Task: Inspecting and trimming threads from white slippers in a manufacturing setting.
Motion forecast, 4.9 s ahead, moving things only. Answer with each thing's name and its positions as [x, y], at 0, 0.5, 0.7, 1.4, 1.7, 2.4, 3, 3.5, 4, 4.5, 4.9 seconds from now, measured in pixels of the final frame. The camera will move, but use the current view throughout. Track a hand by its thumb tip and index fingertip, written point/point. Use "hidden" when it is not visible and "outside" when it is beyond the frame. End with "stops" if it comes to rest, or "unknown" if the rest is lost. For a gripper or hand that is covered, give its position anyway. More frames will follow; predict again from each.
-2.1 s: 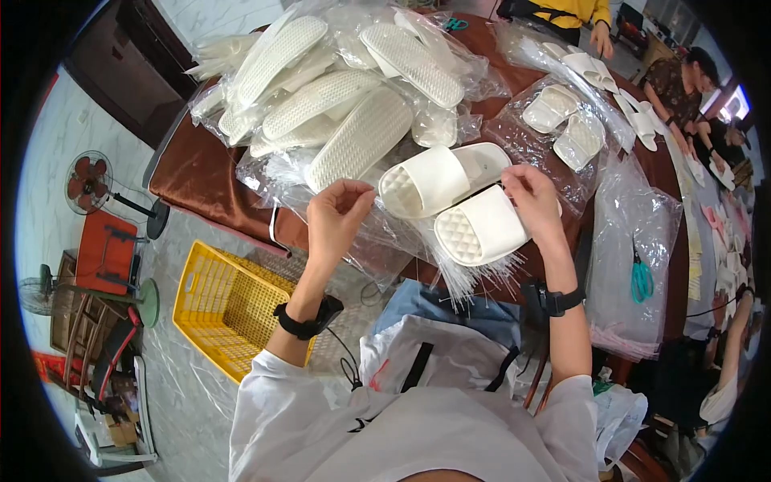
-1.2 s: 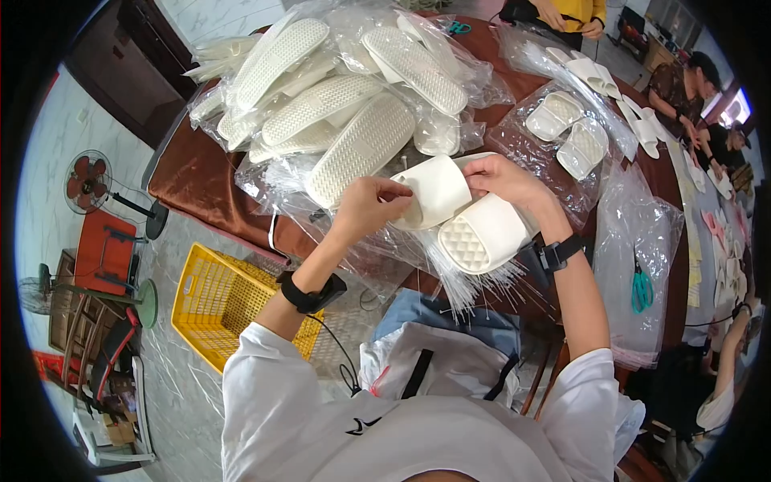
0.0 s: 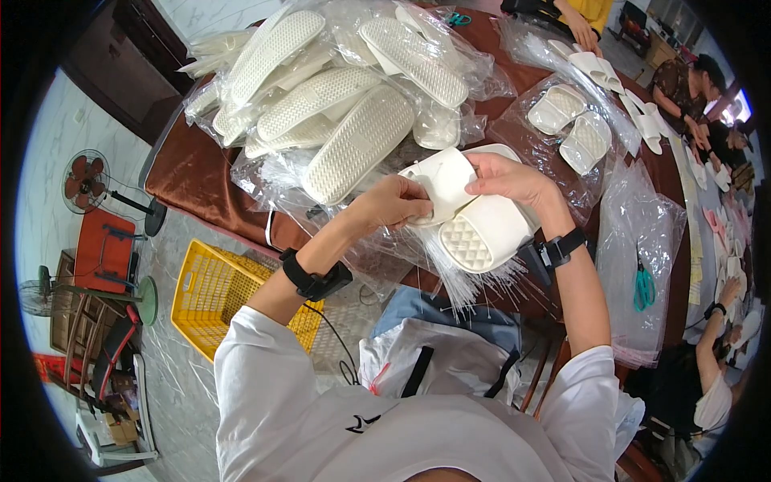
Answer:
thin white plastic tie: [424, 196] [404, 205] [410, 204] [402, 189] [404, 190] [441, 238] [445, 229] [412, 206] stops
left hand: [431, 208]/[428, 213] [400, 211]/[400, 213] [403, 211]/[404, 210] [377, 185]/[387, 189] [378, 194]/[388, 197] [467, 284]/[463, 267] [457, 259]/[463, 253] [400, 212]/[410, 211] [399, 209]/[409, 218] [399, 206]/[404, 220] [399, 207]/[404, 224]
right hand: [466, 192]/[441, 171] [465, 178]/[463, 156] [427, 207]/[421, 197] [424, 198]/[426, 194] [428, 195]/[429, 193] [429, 195]/[427, 192] [429, 198]/[426, 192] [426, 203]/[422, 196] [425, 203]/[421, 198] [419, 206]/[420, 199] [420, 212]/[421, 205]

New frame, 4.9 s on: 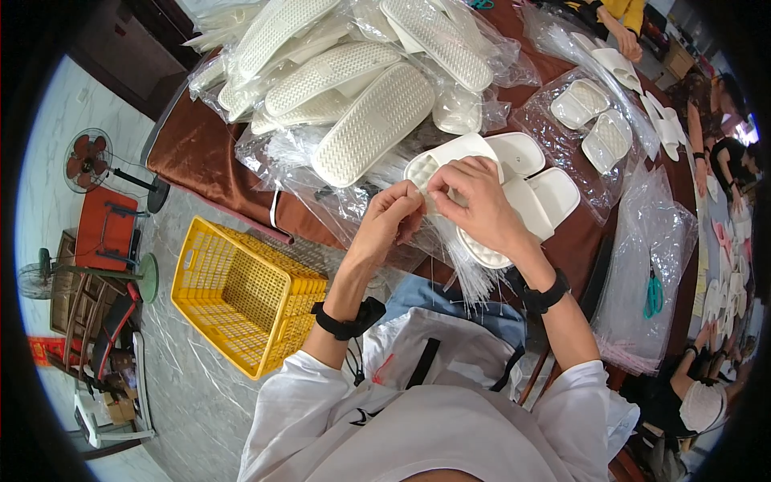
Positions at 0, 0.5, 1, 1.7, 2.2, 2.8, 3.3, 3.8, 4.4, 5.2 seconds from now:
white slipper: [473, 164] [473, 164] [476, 167] [490, 142] [709, 173] [690, 214] stops
white slipper: [520, 216] [520, 216] [520, 219] [533, 201] [701, 241] [683, 237] stops
white slipper: [329, 76] [329, 76] [329, 76] [329, 76] [329, 76] [329, 76] [329, 76] [351, 148] [375, 169] [416, 57]
white slipper: [373, 123] [373, 123] [373, 123] [373, 123] [373, 123] [373, 123] [373, 123] [448, 149] [473, 152] [571, 142]
clear plastic bag: [349, 102] [349, 102] [349, 102] [349, 102] [349, 102] [349, 102] [350, 102] [396, 151] [423, 170] [509, 69]
left hand: [417, 193]/[420, 211] [429, 194]/[429, 213] [424, 207]/[421, 201] [392, 186]/[395, 172] [486, 223]/[492, 207] [423, 201]/[425, 181] [316, 141]/[287, 136] [430, 190]/[417, 164] [371, 259]/[372, 217] outside
right hand: [439, 199]/[441, 192] [438, 192]/[441, 187] [498, 164]/[503, 148] [500, 148]/[506, 146] [722, 195]/[711, 194] [706, 255]/[702, 259] [606, 238]/[602, 228] [483, 224]/[498, 168] [532, 211]/[529, 181] [676, 128]/[667, 117]

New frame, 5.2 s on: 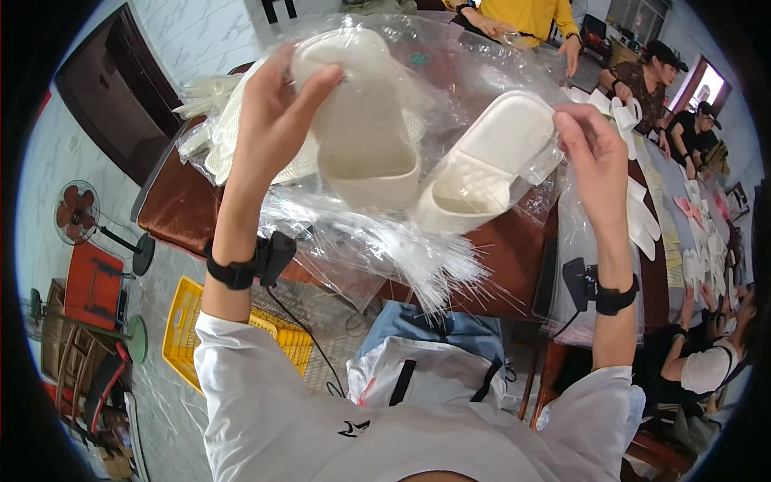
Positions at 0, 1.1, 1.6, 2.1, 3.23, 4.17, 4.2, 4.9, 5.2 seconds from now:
white slipper: [359, 120] [415, 150] [404, 164] [413, 166] stops
white slipper: [487, 163] [458, 184] [456, 202] stops
clear plastic bag: [422, 118] [421, 94] [411, 57] [561, 210] [596, 271] [599, 275] [599, 275] [598, 259] [598, 259]
teal-handled scissors: [614, 274] [614, 274] [614, 274] [614, 274] [614, 274] [635, 295] [641, 298] [608, 268] [606, 264]
left hand: [333, 68]/[332, 49] outside/[413, 1] outside [659, 11]/[681, 28] [585, 263]/[591, 228] [572, 274]/[582, 244] [572, 275]/[582, 245] [582, 282]/[589, 244] [509, 220]/[523, 177]
right hand: [556, 119]/[550, 113] [508, 142]/[505, 144] [538, 148]/[525, 145] [638, 220]/[617, 196] [635, 265]/[630, 273] [635, 306]/[644, 298] [640, 309]/[648, 305] [612, 283]/[619, 274] [616, 277]/[621, 266]

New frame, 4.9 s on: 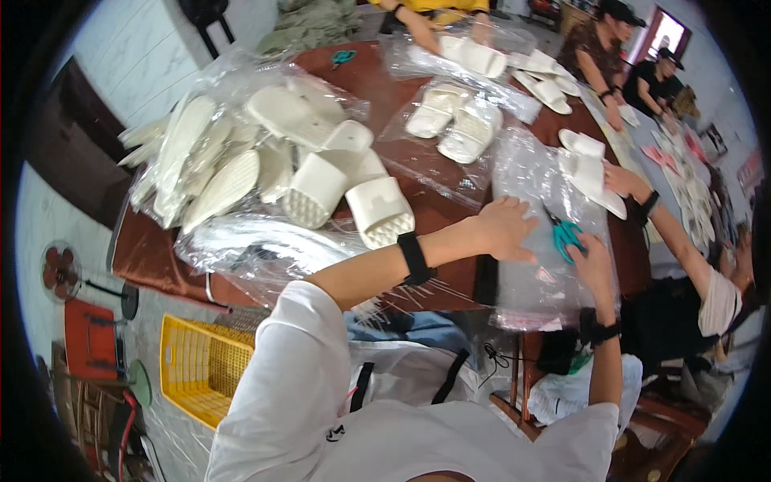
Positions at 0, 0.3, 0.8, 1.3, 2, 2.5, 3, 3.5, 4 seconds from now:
bagged bundle of white plastic ties: [295, 245] [295, 245] [295, 245] [295, 245] [263, 241] [251, 245] [250, 251] stops
left hand: [529, 257]/[532, 214] [390, 218]/[405, 165] [287, 195]/[292, 169] [111, 292]/[126, 219] [220, 259]/[219, 226] [215, 276]/[214, 250] [208, 296]/[202, 254] [274, 202]/[272, 179] [289, 203]/[293, 195]
right hand: [571, 249]/[579, 237] [569, 244]/[573, 230] [377, 256]/[379, 239] [377, 224]/[371, 222] [317, 277]/[311, 234] [308, 265]/[298, 226] [323, 250]/[317, 225] [391, 217]/[394, 181] [413, 210]/[417, 179]

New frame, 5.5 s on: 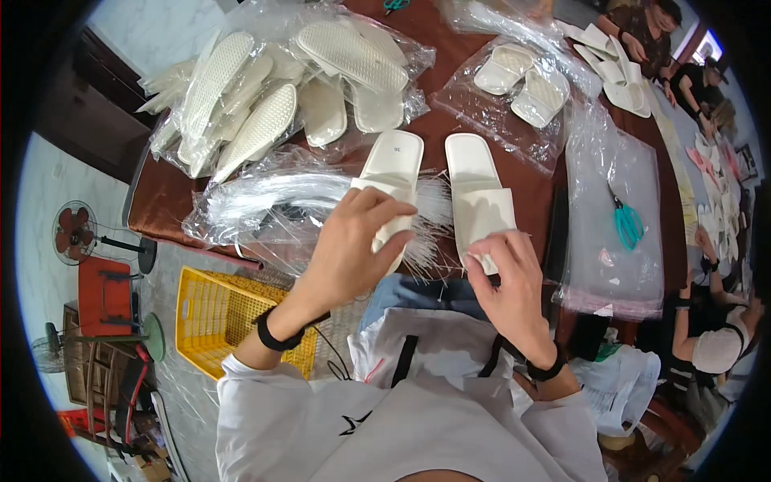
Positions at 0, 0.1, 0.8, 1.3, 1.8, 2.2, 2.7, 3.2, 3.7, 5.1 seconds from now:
thin white plastic tie: hidden hidden hidden hidden hidden hidden [473, 276] [486, 279] [538, 293] hidden
left hand: [404, 239]/[411, 218] [407, 210]/[413, 180] [436, 183]/[434, 181] [438, 178]/[439, 174] [435, 178]/[439, 175] [425, 189]/[426, 160] [390, 206]/[402, 176] [317, 191]/[310, 165] [324, 195]/[314, 167] [316, 181]/[314, 155]
right hand: [471, 263]/[478, 254] [478, 227]/[481, 212] [456, 182]/[455, 175] [458, 179]/[458, 174] [454, 184]/[455, 178] [471, 187]/[476, 175] [477, 291]/[485, 284] [499, 291]/[505, 292] [566, 316]/[566, 317] [627, 320]/[620, 314]

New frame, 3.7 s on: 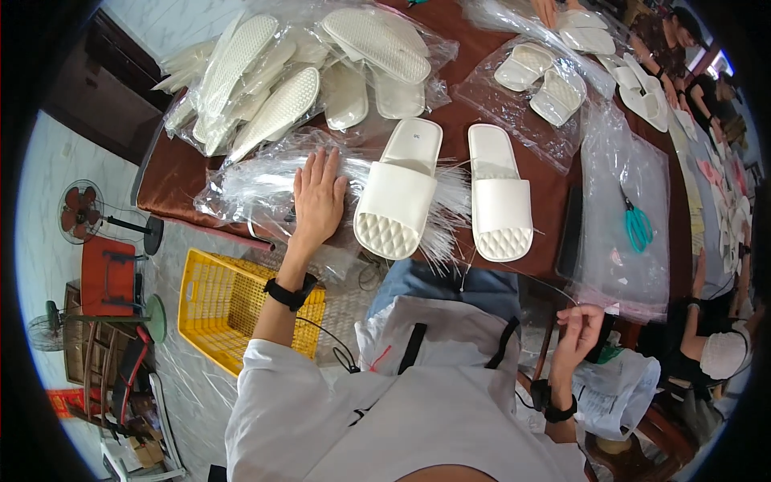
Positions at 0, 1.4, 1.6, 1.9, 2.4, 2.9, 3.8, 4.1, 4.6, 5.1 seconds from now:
thin white plastic tie: [548, 287] hidden [510, 269] [490, 266] [498, 220] [502, 223] [492, 230] [495, 230] [492, 217] [484, 209]
left hand: [341, 179]/[332, 150] [336, 162]/[336, 137] [426, 224]/[435, 196] [483, 266]/[486, 259] [468, 185]/[475, 174] [481, 157]/[486, 151] [472, 181]/[481, 189] [483, 177]/[488, 183] [484, 189]/[485, 197] [471, 191]/[473, 190]
right hand: [574, 310]/[574, 312] [636, 313]/[629, 307] [524, 280]/[521, 271] [490, 276]/[491, 269] [514, 273]/[518, 278] [516, 281]/[520, 284] [507, 241]/[498, 233] [505, 238]/[494, 232] [505, 237]/[493, 224] [504, 234]/[493, 221]

